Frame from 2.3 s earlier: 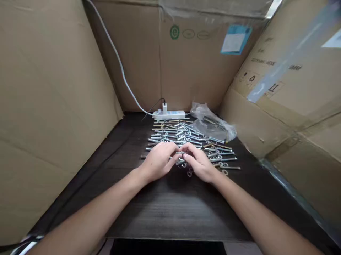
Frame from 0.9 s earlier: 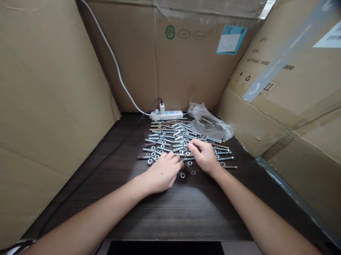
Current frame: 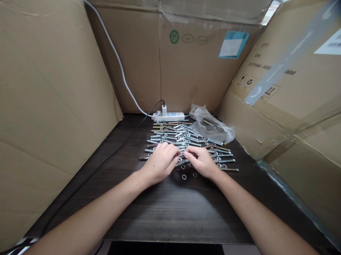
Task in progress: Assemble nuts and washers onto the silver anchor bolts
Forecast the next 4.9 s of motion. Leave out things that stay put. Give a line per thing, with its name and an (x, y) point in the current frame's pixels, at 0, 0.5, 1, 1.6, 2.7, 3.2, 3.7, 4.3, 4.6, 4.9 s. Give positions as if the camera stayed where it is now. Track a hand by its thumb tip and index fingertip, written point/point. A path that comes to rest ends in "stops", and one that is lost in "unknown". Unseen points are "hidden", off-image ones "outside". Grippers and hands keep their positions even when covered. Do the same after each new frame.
silver anchor bolt: (184, 152) (185, 151) (181, 154) hidden hidden (189, 147) (183, 152) (183, 151) (183, 151) (181, 154)
thin split lock washer: (195, 174) (195, 174) (195, 174) (195, 175) hidden (178, 151) (178, 151) (179, 151) (179, 151) (180, 153)
left hand: (178, 158)/(178, 159) (179, 158)/(177, 158) (180, 160)/(179, 159) (188, 181)/(194, 175) (190, 182)/(188, 177) (178, 153)/(178, 155) (177, 152)/(178, 155) (177, 153)/(178, 155) (179, 155)/(180, 155) (181, 158)/(182, 156)
right hand: (184, 154)/(185, 160) (186, 153)/(189, 162) (183, 155)/(181, 159) (190, 148)/(190, 148) (186, 152)/(186, 153) (189, 148)/(190, 151) (183, 155)/(183, 154) (184, 154)/(183, 152) (185, 152)/(182, 152) (185, 153)/(180, 155)

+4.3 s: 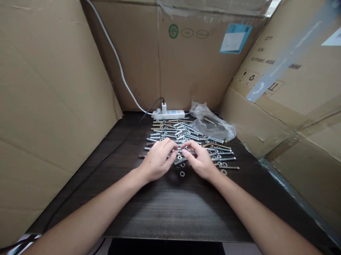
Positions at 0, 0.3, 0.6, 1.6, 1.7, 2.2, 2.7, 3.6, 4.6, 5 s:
silver anchor bolt: (182, 149) (183, 149) (181, 152) (172, 150) (173, 151) (179, 156) stops
silver hex nut: (182, 174) (182, 174) (182, 174) (184, 173) (183, 173) (187, 158) (183, 154) (181, 156) stops
left hand: (176, 152)/(178, 153) (178, 154)/(179, 153) (180, 156)/(182, 154) (174, 154)/(173, 154) (175, 154)/(174, 155) (179, 159)/(179, 159) (181, 162)/(179, 162) stops
right hand: (183, 152)/(182, 150) (184, 150)/(182, 150) (185, 151)/(180, 153) (185, 176)/(185, 174) (186, 177)/(185, 174) (190, 162)/(186, 159) (185, 159)/(184, 154) (183, 161)/(179, 157) (183, 162)/(182, 157) (183, 161)/(179, 156)

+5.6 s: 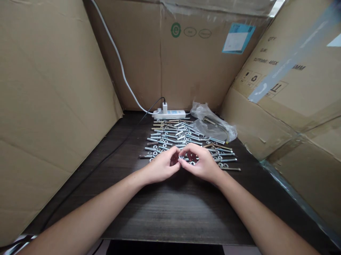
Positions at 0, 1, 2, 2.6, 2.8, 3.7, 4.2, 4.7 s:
silver hex nut: (181, 157) (181, 157) (182, 157) (210, 190) (210, 190) (192, 157) (181, 159) (181, 157)
right hand: (183, 161)/(182, 157) (185, 161)/(181, 157) (184, 161)/(182, 155) (194, 153)/(191, 153) (211, 180)/(211, 174) (196, 161)/(193, 157) (183, 163)/(183, 160) (181, 162)/(183, 159)

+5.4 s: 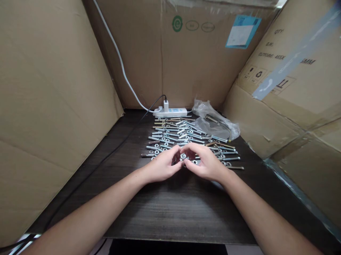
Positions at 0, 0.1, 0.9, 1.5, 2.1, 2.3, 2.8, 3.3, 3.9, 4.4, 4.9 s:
right hand: (187, 162)/(183, 157) (189, 162)/(183, 157) (186, 162)/(180, 157) (184, 160)/(179, 156) (183, 160)/(180, 157) (184, 160)/(179, 158) (189, 153)/(184, 150) (186, 152)/(184, 152) (183, 155)/(181, 156) (188, 162)/(184, 158) (187, 162)/(182, 156)

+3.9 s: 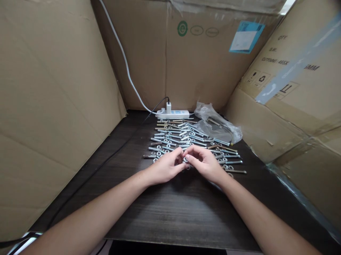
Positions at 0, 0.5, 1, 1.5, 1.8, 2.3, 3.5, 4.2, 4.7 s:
silver anchor bolt: (184, 160) (184, 160) (184, 160) (184, 161) (184, 161) (184, 161) (184, 161) (185, 160) (182, 151)
silver hex nut: (185, 159) (186, 160) (186, 159) (185, 161) (186, 160) (187, 159) (186, 160) (186, 160) (180, 148)
left hand: (189, 165)/(183, 164) (189, 164)/(184, 164) (187, 164)/(186, 162) (188, 165)/(185, 164) (187, 165)/(185, 164) (186, 165)/(184, 163) (186, 165)/(183, 164) (187, 165)/(183, 165) (186, 153)/(178, 154)
right hand: (186, 157)/(184, 158) (190, 164)/(187, 160) (190, 165)/(185, 158) (190, 165)/(188, 162) (189, 165)/(185, 159) (188, 164)/(186, 161) (188, 164)/(188, 162) (185, 161)/(193, 164) (190, 151)/(185, 158)

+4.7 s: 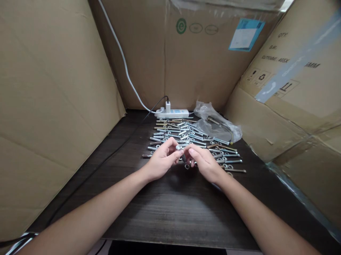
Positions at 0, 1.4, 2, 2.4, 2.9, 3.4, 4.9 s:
left hand: (185, 152)/(177, 153) (182, 153)/(185, 146) (180, 154)/(181, 148) (179, 157)/(183, 150) (181, 157)/(183, 153) (182, 151)/(176, 160) (182, 151)/(182, 154)

